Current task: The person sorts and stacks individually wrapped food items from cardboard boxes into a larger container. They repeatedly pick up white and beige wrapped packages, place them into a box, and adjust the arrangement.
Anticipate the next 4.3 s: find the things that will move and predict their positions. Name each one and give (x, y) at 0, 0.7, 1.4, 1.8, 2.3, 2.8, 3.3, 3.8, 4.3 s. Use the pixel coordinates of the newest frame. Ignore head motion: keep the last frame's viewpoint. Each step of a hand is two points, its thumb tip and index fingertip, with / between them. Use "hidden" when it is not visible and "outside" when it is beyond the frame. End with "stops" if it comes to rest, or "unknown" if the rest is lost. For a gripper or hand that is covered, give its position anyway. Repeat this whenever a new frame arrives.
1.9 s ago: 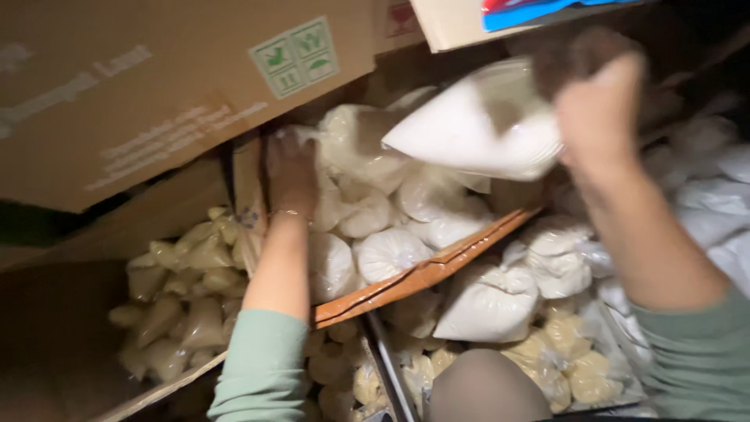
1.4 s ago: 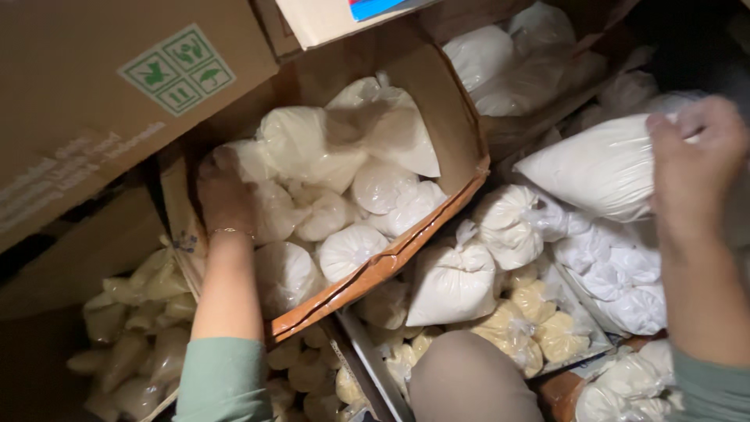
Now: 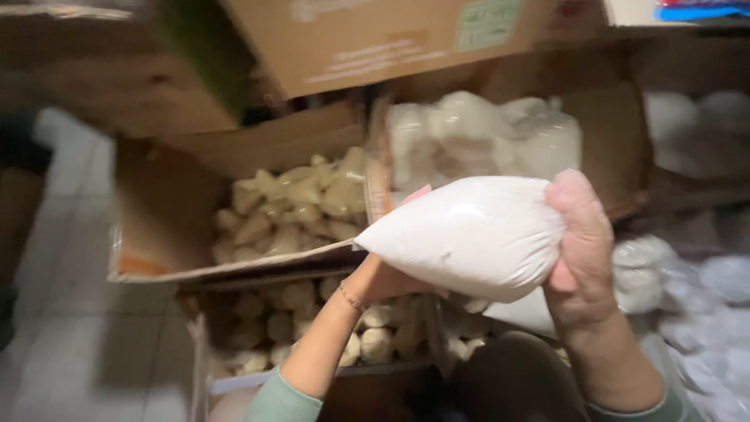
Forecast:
tapered plastic bag of white flour: (469, 234) (138, 325) (163, 365) (176, 351) (189, 355) hidden hidden hidden hidden
plump knotted bag of white flour: (466, 120) (466, 120) (466, 120) (466, 120) (466, 120) (466, 120) (466, 120) (466, 120) (481, 133)
left hand: (453, 295)/(438, 192) (146, 358)/(106, 325) (154, 385)/(138, 363) (143, 364)/(161, 352) (162, 347)/(173, 348) (115, 313)/(92, 305) (332, 226)/(313, 186) (385, 216)/(369, 178) (385, 210)/(368, 177)
right hand: (558, 186)/(556, 196) (140, 320)/(127, 289) (176, 359)/(184, 352) (182, 354)/(187, 347) (187, 369)/(187, 359) (239, 305)/(232, 297) (390, 257)/(372, 245) (478, 137)/(476, 124) (439, 130)/(435, 123)

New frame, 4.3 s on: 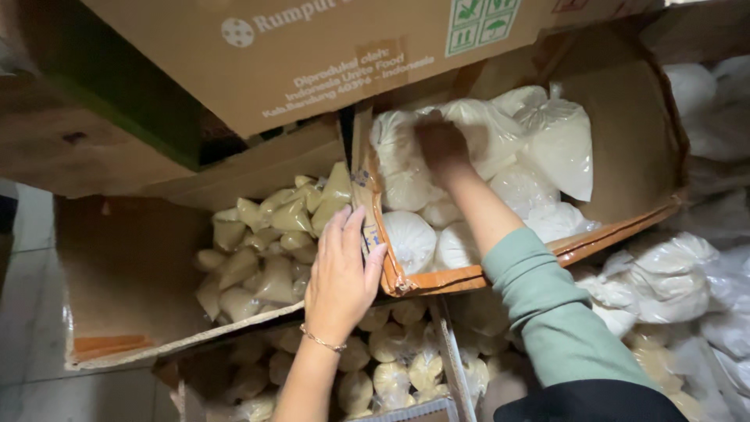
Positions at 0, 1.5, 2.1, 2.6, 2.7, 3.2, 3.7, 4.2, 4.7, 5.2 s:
plump knotted bag of white flour: (478, 135) outside outside outside outside outside outside outside outside outside
left hand: (382, 248)/(357, 210) outside/(125, 369) outside outside outside outside outside outside outside (160, 372)/(113, 360)
right hand: (430, 135)/(424, 128) outside outside outside outside outside outside outside outside (244, 389)/(218, 385)

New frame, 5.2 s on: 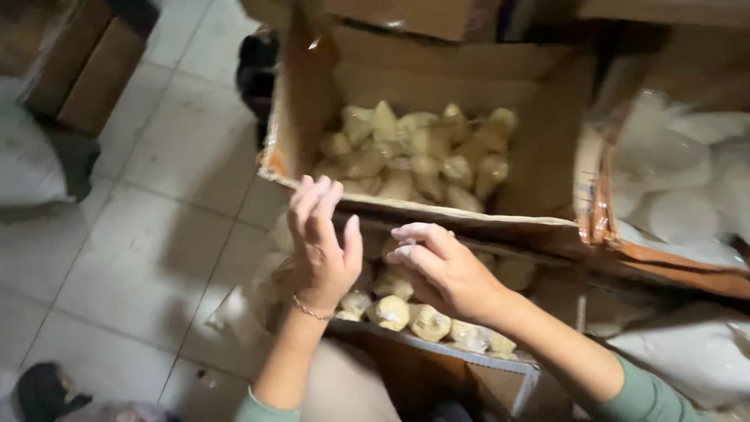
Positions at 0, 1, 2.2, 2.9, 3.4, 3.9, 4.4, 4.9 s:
long pointed bag of white flour: (708, 151) (708, 151) (708, 151) (708, 151) (708, 151) (708, 151) (716, 150) (691, 154)
left hand: (353, 219)/(335, 187) (630, 255)/(613, 247) (601, 274)/(622, 253) (602, 275)/(624, 256) (598, 276)/(621, 257) (593, 277)/(617, 257) (602, 274)/(625, 251) (595, 275)/(619, 250)
right hand: (409, 270)/(397, 255) (743, 153)/outside outside outside outside outside outside outside

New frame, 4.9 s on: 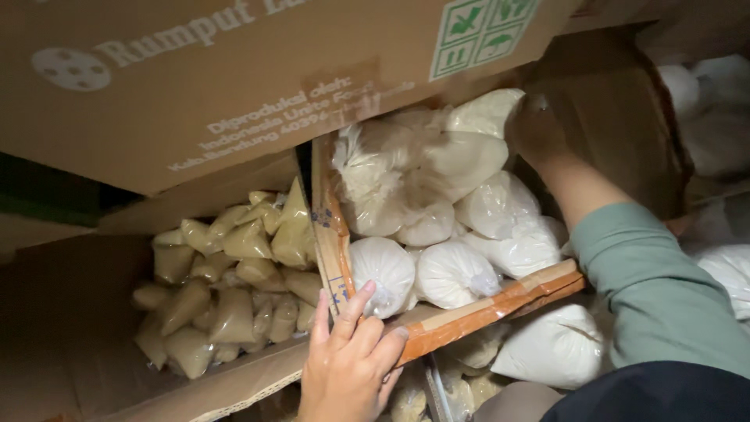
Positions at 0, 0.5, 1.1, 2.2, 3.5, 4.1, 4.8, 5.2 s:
long pointed bag of white flour: (475, 138) (472, 138) (484, 135) (401, 292) outside outside outside outside
left hand: (398, 368)/(402, 335) (397, 364)/(400, 335) (394, 366)/(401, 339) outside/(292, 361) outside outside outside outside
right hand: (516, 109)/(527, 101) (516, 122)/(525, 118) (538, 89)/(541, 91) (559, 344)/(528, 339) outside outside outside outside

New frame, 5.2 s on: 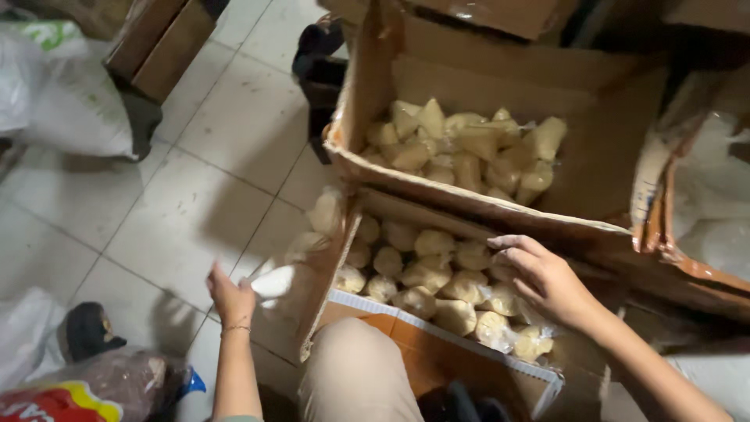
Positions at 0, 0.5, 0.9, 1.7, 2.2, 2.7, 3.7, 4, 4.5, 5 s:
white flour bag with long knot: outside outside outside (698, 119) (727, 144) outside outside outside outside outside
oblong plastic bag of white flour: hidden hidden (746, 142) (746, 142) (746, 142) (746, 142) (746, 142) (746, 142) (746, 142) (696, 137)
left hand: (242, 276)/(216, 250) (445, 219)/(460, 203) (596, 264)/(652, 242) (726, 147)/outside (712, 143)/outside (719, 149)/outside (711, 171)/(741, 154) (716, 172)/(745, 156) (716, 172)/(730, 165) (715, 158)/(730, 145)
right hand: (514, 278)/(497, 254) (571, 288)/(556, 266) (663, 302)/(652, 278) (664, 143)/(666, 137) outside outside unknown

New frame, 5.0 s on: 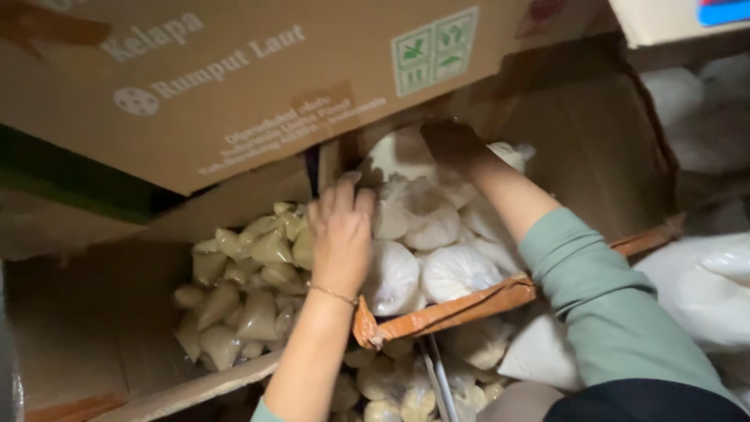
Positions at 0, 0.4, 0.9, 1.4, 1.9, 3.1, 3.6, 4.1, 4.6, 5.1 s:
oblong plastic bag of white flour: (398, 152) (401, 155) (462, 167) outside outside hidden hidden hidden hidden hidden
small bag of off-white flour: (466, 167) (466, 167) (466, 167) (466, 167) (466, 167) (452, 155) (512, 140) (440, 141) (362, 163) (367, 160)
left hand: (366, 212)/(368, 193) (342, 208)/(351, 169) (342, 213)/(353, 183) (346, 213)/(356, 191) (349, 220)/(359, 194) (340, 212)/(355, 196) (343, 216)/(357, 201) (342, 217)/(357, 201) stops
right hand: (435, 139)/(431, 131) (438, 139)/(435, 127) (536, 126)/(542, 147) outside outside (418, 175)/(418, 163) (524, 128)/(524, 111) (451, 134)/(445, 114) (377, 165)/(360, 136) (458, 165)/(453, 143)

